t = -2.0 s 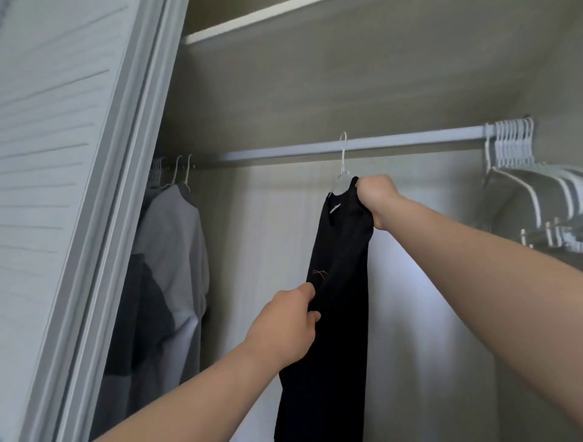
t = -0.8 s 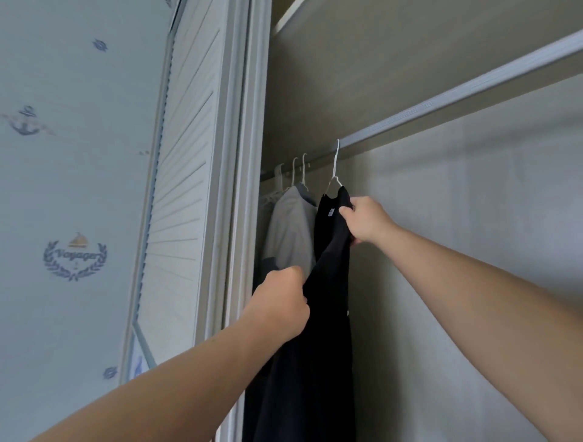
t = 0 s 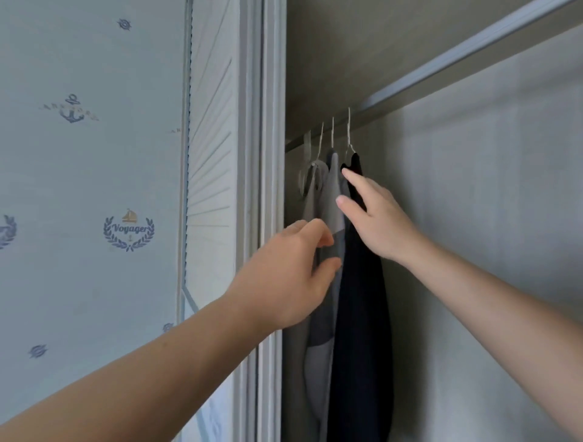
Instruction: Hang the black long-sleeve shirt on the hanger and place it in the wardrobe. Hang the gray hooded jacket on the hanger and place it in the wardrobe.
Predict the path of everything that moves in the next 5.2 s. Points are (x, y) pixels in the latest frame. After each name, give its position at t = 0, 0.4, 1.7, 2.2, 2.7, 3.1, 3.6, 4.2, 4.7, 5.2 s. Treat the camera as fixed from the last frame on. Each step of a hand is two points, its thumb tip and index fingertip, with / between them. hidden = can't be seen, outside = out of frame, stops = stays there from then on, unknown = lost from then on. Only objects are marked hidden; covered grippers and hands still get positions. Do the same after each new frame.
left hand: (338, 256)/(333, 242) outside unknown
right hand: (341, 196)/(345, 167) (135, 378)/(160, 288) unknown

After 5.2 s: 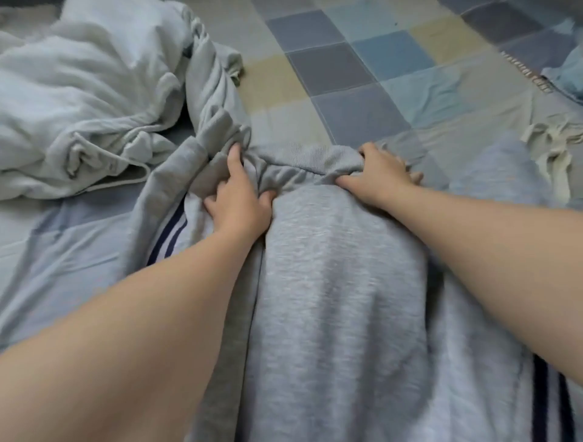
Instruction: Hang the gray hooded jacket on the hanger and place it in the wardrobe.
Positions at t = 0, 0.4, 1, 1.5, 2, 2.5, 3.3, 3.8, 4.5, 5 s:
gray zip jacket with navy stripes: (332, 292) (348, 427) hidden hidden hidden hidden hidden hidden hidden hidden
left hand: (271, 185)/(236, 144) (286, 328)/(279, 302) unknown
right hand: (336, 178)/(359, 157) (467, 210)/(469, 194) unknown

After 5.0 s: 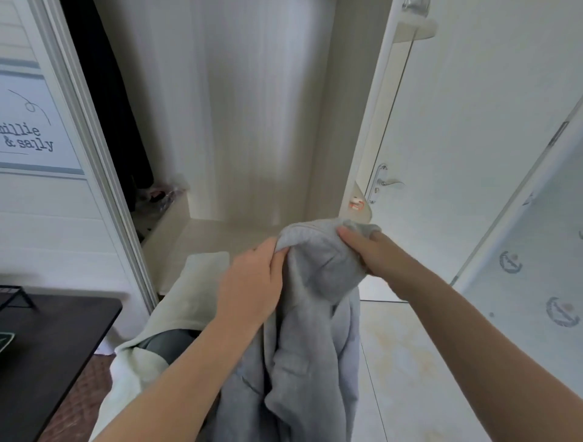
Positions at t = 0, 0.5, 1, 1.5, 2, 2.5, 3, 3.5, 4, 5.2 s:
gray zip jacket with navy stripes: (305, 328) (314, 348) (356, 360) (346, 347) (315, 368) (308, 374) (375, 378) (339, 391) (311, 393) (328, 396)
left hand: (281, 244)/(273, 265) (314, 247)/(330, 259) (340, 290)/(336, 290) (348, 349)/(336, 347) (302, 305)/(316, 310) (272, 311)/(280, 317) (324, 322)/(316, 337) (310, 330)/(324, 339) (274, 343)/(291, 357) (315, 374)/(297, 390)
right hand: (331, 226)/(343, 235) (301, 344)/(327, 323) (368, 277)/(360, 295) (388, 258)/(379, 261) (316, 389)/(325, 351) (357, 314)/(352, 318) (357, 283)/(353, 286) (405, 344)/(396, 342) (367, 328)/(355, 336) (350, 312)/(336, 324)

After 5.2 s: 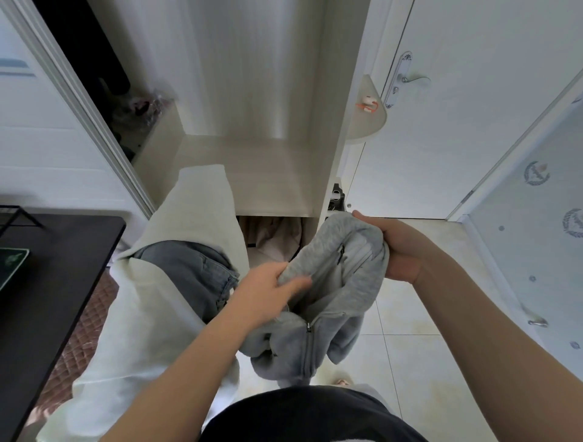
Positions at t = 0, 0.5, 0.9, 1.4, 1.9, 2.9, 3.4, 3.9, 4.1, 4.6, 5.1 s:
gray zip jacket with navy stripes: (323, 296) (284, 294) (287, 294) (303, 300) (284, 298) (290, 308) (305, 284) (278, 82) outside outside outside
left hand: (311, 277)/(292, 292) (259, 222)/(286, 245) (235, 221)/(272, 237) (267, 237)/(295, 245) (273, 239)/(294, 247) (288, 250)/(274, 247) (261, 225)/(243, 239) outside outside outside outside
right hand: (351, 216)/(335, 230) (342, 274)/(341, 279) (336, 266)/(324, 272) (332, 286)/(323, 296) (330, 287)/(324, 312) (335, 245)/(339, 265) (329, 193)/(334, 207) outside outside outside outside

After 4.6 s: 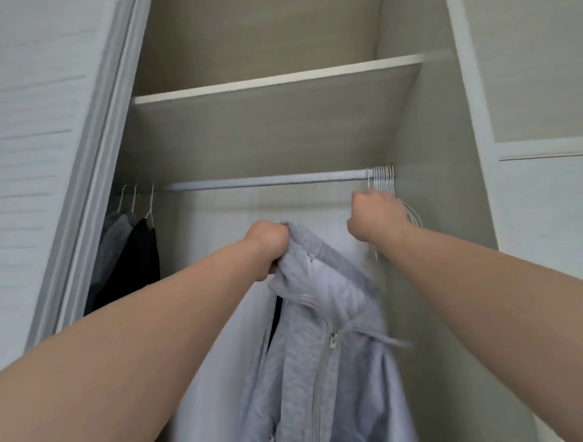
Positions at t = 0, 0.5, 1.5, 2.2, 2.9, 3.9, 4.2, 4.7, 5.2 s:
gray zip jacket with navy stripes: (323, 346) (308, 328) outside hidden hidden hidden hidden hidden hidden
white wire hanger: (370, 196) (372, 214) (473, 256) hidden hidden hidden hidden hidden hidden
left hand: (287, 231)/(291, 241) (287, 231)/(287, 239) (294, 241)/(297, 262) unknown
right hand: (359, 216)/(361, 203) (387, 200)/(382, 194) (579, 297)/(553, 294) unknown

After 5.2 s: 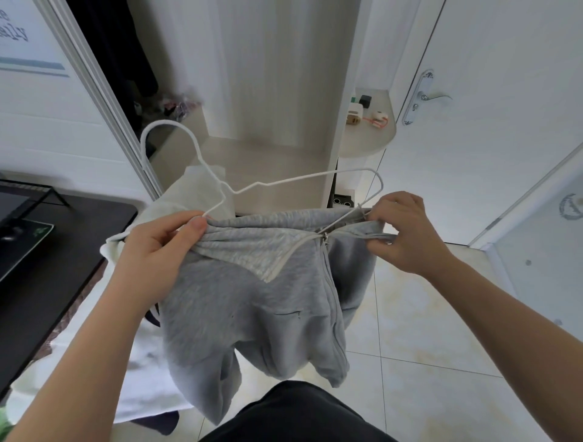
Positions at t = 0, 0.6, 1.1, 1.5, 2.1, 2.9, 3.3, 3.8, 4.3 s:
gray zip jacket with navy stripes: (264, 296) (256, 294) (268, 307) (281, 314) (288, 320) (345, 326) (386, 333) (412, 347) (344, 292)
white wire hanger: (246, 211) (222, 215) (221, 240) (274, 235) (285, 243) (375, 264) (403, 280) (423, 247) (372, 217)
left hand: (201, 218)/(217, 222) (207, 204)/(221, 220) (222, 225)/(226, 245) (288, 230)/(281, 242) (290, 255)/(295, 235) (332, 215)/(337, 215) (363, 186)/(378, 184) (384, 234)/(368, 242) (328, 198)/(323, 209)
right hand: (372, 237)/(374, 230) (364, 237)/(370, 241) (373, 243)/(362, 235) (315, 255)/(310, 254) (303, 245)/(314, 246) (372, 256)/(388, 292) (403, 280)/(416, 310) (407, 234)/(408, 256) (436, 258)/(429, 269)

